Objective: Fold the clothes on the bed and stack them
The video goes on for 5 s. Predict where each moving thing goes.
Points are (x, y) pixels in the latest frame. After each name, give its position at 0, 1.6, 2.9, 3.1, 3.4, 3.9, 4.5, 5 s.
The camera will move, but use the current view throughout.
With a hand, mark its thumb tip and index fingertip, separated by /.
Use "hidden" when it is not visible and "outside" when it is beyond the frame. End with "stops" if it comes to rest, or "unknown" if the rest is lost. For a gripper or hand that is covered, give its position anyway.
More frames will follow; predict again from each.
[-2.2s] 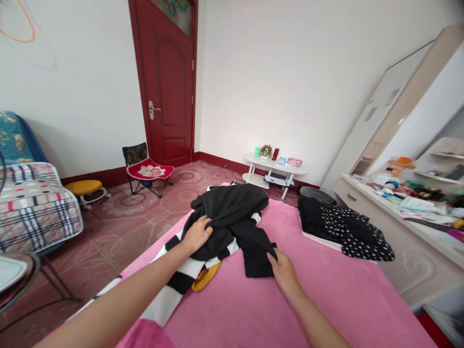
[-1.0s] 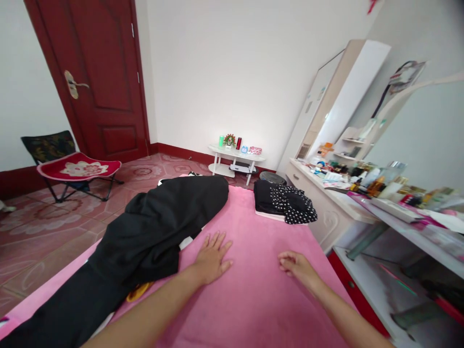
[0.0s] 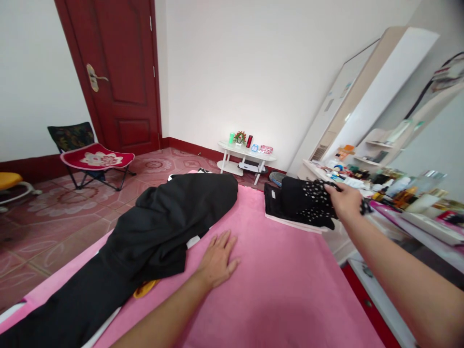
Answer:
black top with polka-dot sleeves: hidden (223, 304) (236, 296) (249, 241) outside (214, 322) (200, 293) (221, 328)
left hand: (239, 261)/(237, 237) (200, 320)/(212, 307) (164, 283)/(161, 276) (120, 240)/(100, 225) outside outside/(186, 281) outside/(174, 284) outside/(174, 320)

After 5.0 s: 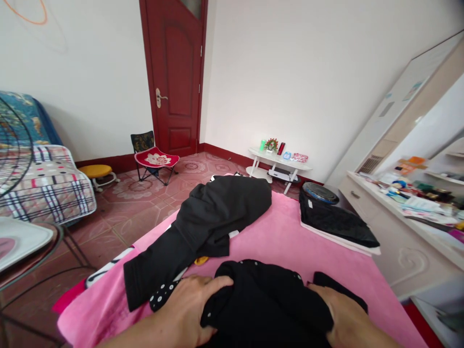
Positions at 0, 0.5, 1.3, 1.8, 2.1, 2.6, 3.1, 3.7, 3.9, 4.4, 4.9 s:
black top with polka-dot sleeves: (265, 304) (244, 201) (223, 203) stops
black lace-trimmed top: (336, 222) (336, 222) (336, 222) (331, 218) (332, 218) (333, 215) (332, 218) (284, 274) (285, 272) (303, 275) (302, 337)
left hand: (210, 332)/(231, 283) (217, 206)/(217, 179) (269, 266)/(271, 246) unknown
right hand: (329, 329)/(304, 295) (293, 154)/(293, 151) (342, 249)/(342, 242) (333, 224)/(346, 223) (335, 230)/(337, 233) (325, 224)/(333, 222) (324, 230)/(329, 234) (317, 312)/(319, 320) (337, 273)/(334, 259) (365, 289)/(374, 293) outside

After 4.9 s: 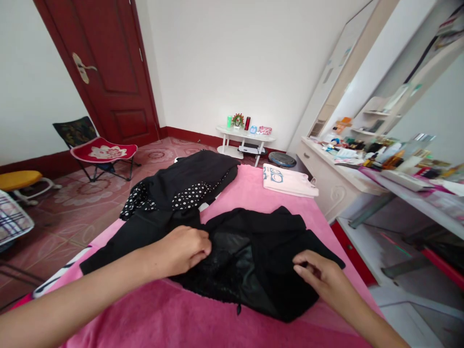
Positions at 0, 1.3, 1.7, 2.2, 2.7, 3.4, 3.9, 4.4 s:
black lace-trimmed top: (254, 261) (248, 273) (235, 274) (237, 283) (245, 225) (236, 260) (225, 254) (239, 259)
left hand: (204, 255)/(209, 262) (163, 317)/(184, 316) (196, 253)/(205, 244) (194, 245)/(193, 239) (200, 216)/(199, 214) (195, 280)/(213, 226) (203, 279)/(214, 227) (193, 301)/(200, 259)
right hand: (296, 272)/(292, 268) (316, 290)/(318, 283) (282, 242)/(273, 236) (291, 228)/(292, 227) (330, 227)/(337, 232) (290, 278)/(266, 242) (259, 230)/(239, 219) unknown

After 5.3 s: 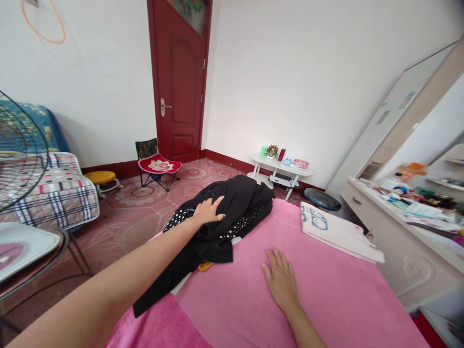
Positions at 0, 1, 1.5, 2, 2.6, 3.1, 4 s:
pale pink printed sweatshirt: (339, 233) (339, 233) (336, 228) (334, 224) (332, 287) (314, 280) (296, 290)
left hand: (224, 214)/(222, 196) (268, 254)/(269, 241) (269, 253)/(269, 240) (268, 253)/(269, 239) (274, 259)/(276, 245) (329, 338)/(322, 319) (267, 293)/(288, 284)
right hand: (265, 264)/(268, 250) (319, 259)/(317, 250) unknown

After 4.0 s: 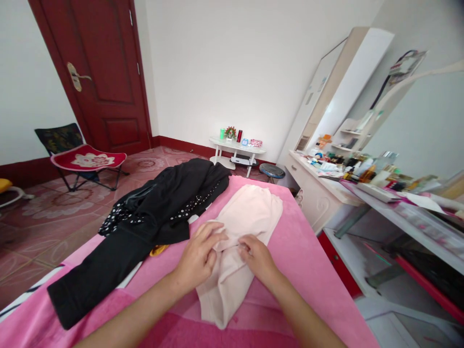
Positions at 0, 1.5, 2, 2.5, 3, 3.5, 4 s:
pale pink printed sweatshirt: (239, 242) (282, 205) (254, 219) (254, 218) (255, 218) stops
left hand: (211, 252)/(228, 238) (177, 148)/(177, 153) (214, 214)/(218, 212) (234, 236)/(234, 219) (234, 236)/(234, 220) (235, 235)/(234, 220) (234, 229)/(235, 221)
right hand: (243, 248)/(239, 245) (423, 213)/(402, 204) (310, 242)/(311, 236) (278, 240)/(288, 230) (280, 241)/(288, 230) (281, 244)/(287, 230) (282, 245)/(287, 231)

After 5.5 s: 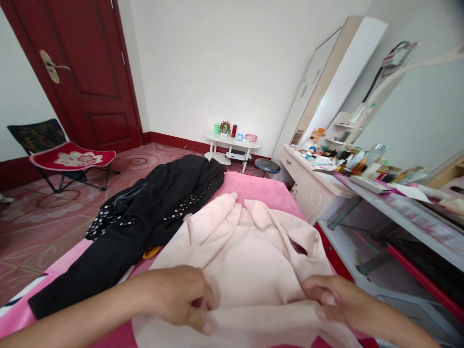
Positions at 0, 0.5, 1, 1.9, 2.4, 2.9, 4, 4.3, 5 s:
pale pink printed sweatshirt: (246, 266) (244, 262) (247, 261) (251, 268) (240, 265) (236, 263) (239, 277) (238, 279) (251, 231)
left hand: (213, 331)/(217, 322) (221, 230)/(227, 224) (231, 221)/(236, 225) (231, 222)/(231, 209) (222, 225)/(224, 228) (205, 254)/(204, 256) (197, 313)/(222, 264) (208, 308)/(209, 287) (228, 183)/(228, 178)
right hand: (318, 305)/(309, 294) (275, 237)/(273, 227) (279, 223)/(285, 216) (330, 222)/(329, 228) (292, 287)/(292, 292) (279, 243)/(286, 227) (283, 245)/(287, 236) (280, 248)/(279, 237) (285, 211)/(288, 204)

